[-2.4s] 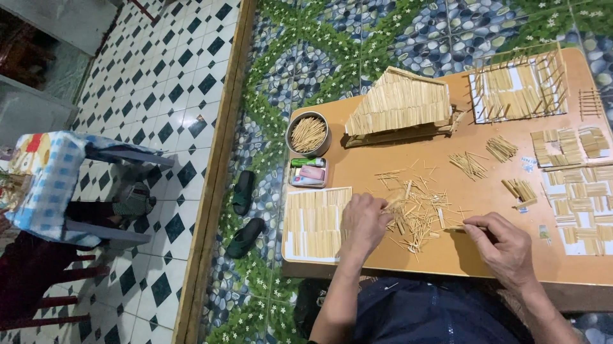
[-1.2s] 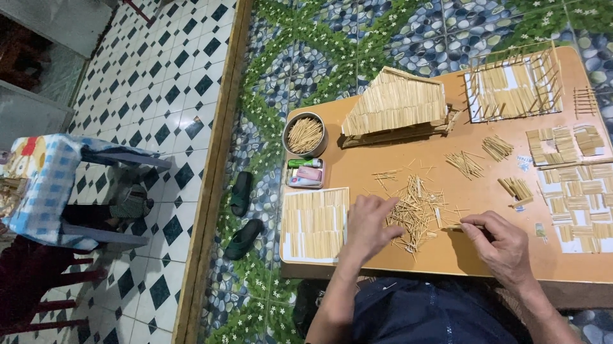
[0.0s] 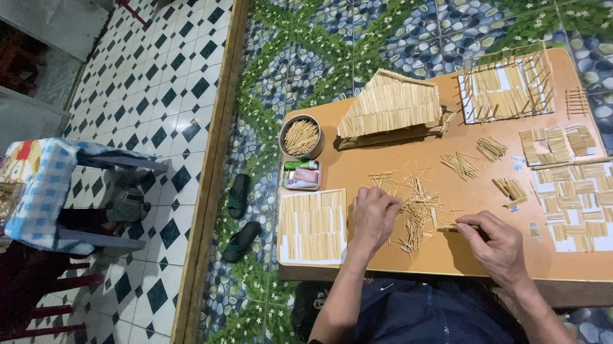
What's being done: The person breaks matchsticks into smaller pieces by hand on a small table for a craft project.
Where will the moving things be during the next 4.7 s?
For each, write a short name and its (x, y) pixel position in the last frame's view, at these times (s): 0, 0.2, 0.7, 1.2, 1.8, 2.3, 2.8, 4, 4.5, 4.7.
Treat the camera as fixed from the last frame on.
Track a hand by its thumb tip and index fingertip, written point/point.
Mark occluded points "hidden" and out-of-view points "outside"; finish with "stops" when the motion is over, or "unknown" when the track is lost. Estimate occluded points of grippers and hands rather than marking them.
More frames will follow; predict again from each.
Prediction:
single matchstick: (402, 203) (400, 202) (399, 210) (411, 215) hidden hidden hidden hidden hidden hidden
left hand: (398, 203)/(397, 204) (393, 205)/(394, 205) (395, 215)/(395, 209) (403, 217)/(405, 217) (395, 215)/(393, 210) (396, 244)/(389, 232) (396, 238)/(395, 230) (399, 238)/(400, 224) (408, 235)/(407, 232) (401, 238)/(400, 237)
right hand: (461, 229)/(458, 223) (462, 228)/(459, 223) (462, 228)/(460, 219) (423, 219)/(417, 218) (462, 183)/(461, 185) (476, 196)/(475, 193) (456, 237)/(448, 228) stops

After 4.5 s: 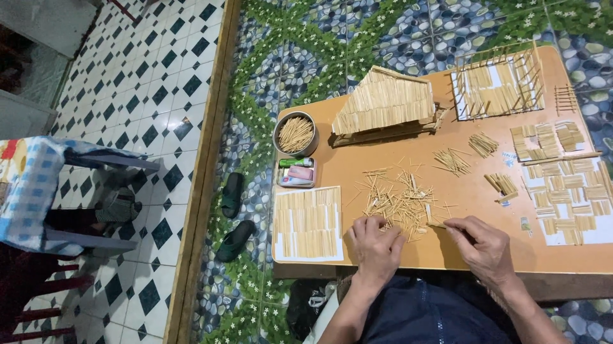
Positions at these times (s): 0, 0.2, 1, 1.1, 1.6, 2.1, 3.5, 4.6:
thin wooden stick: (440, 225) (439, 225) (428, 226) (424, 226) (428, 221) (423, 231) (412, 234) hidden
left hand: (403, 232)/(402, 229) (396, 235)/(395, 234) (403, 234)/(398, 232) (397, 232)/(396, 232) (398, 231)/(395, 227) (396, 233)/(395, 227) (404, 234)/(401, 231) (390, 258)/(384, 253)
right hand: (451, 233)/(446, 224) (451, 232)/(446, 224) (436, 232)/(426, 223) (435, 231)/(427, 224) (441, 224)/(438, 213) (430, 233)/(428, 226) (420, 236)/(421, 233) (406, 237)/(404, 233)

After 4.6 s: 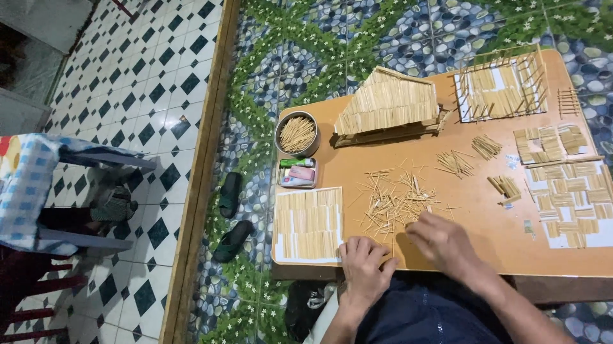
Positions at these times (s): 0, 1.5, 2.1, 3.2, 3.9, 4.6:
single matchstick: hidden hidden hidden hidden (381, 203) (457, 157)
left hand: (395, 257)/(389, 252) (373, 262)/(376, 251) (386, 271)/(381, 254) (373, 252)/(372, 249) (378, 249)/(374, 248) (370, 223)/(372, 208)
right hand: (411, 236)/(409, 232) (400, 239)/(388, 236) (403, 231)/(400, 228) (371, 197)/(369, 199) (393, 214)/(383, 203) (464, 160)/(465, 159)

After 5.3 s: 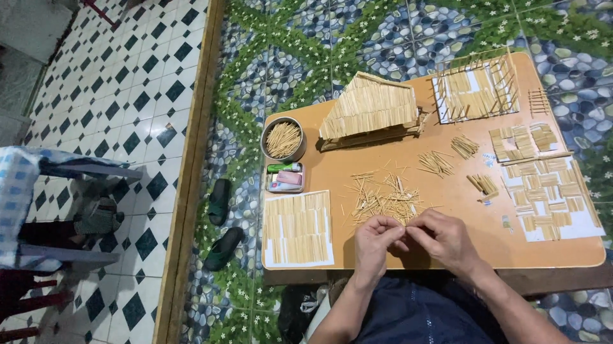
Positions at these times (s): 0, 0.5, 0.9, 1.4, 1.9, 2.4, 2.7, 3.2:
left hand: (401, 229)/(396, 226) (388, 228)/(384, 217) (373, 225)/(371, 216) (360, 225)/(359, 216) (364, 231)/(365, 220) (364, 232)/(366, 221) (366, 231)/(368, 222) (399, 183)/(402, 170)
right hand: (409, 230)/(407, 232) (429, 172)/(445, 162) (436, 159)/(441, 161) (452, 165)/(455, 167) (429, 177)/(442, 161) (424, 164)/(437, 157) (431, 159)/(433, 156) (460, 196)/(464, 167)

